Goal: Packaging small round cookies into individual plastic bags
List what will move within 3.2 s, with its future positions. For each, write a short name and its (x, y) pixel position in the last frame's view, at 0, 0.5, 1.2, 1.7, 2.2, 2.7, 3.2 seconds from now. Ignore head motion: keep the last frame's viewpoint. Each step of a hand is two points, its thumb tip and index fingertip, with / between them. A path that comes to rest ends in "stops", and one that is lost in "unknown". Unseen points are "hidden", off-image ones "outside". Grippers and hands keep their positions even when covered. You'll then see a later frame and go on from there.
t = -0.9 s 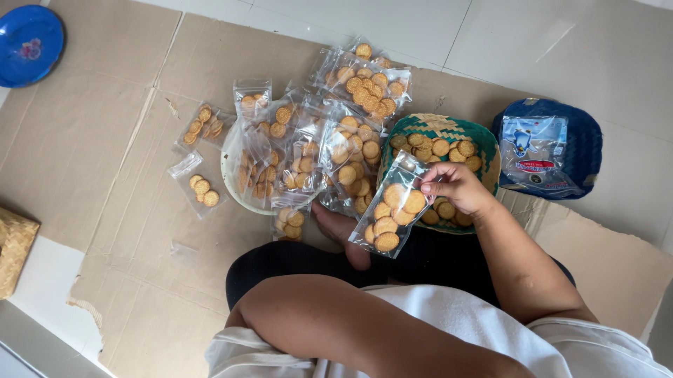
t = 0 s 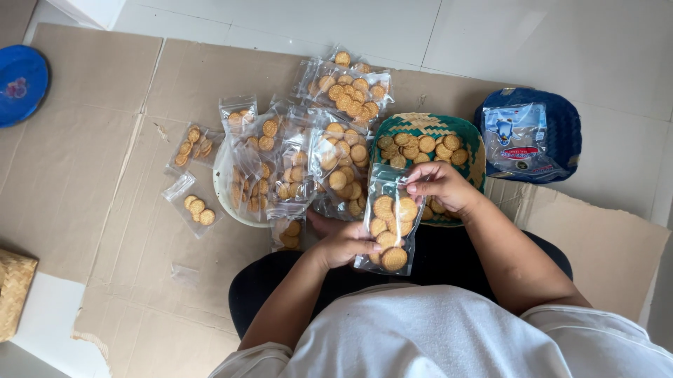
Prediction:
clear zip bag of round cookies: (390, 224) (377, 233) (374, 240) (374, 243) (379, 248) (365, 244) (352, 218)
left hand: (385, 247)/(392, 235) (383, 247)/(385, 227) (374, 256)/(381, 226) (381, 240)/(384, 224) (391, 241)/(389, 228) (374, 233)/(372, 221) (355, 208)/(333, 198)
right hand: (408, 189)/(406, 183) (388, 211)/(389, 203) (383, 215)/(383, 206) (390, 231)/(383, 218) (386, 239)/(377, 226) (379, 219)/(380, 211) (405, 210)/(410, 204)

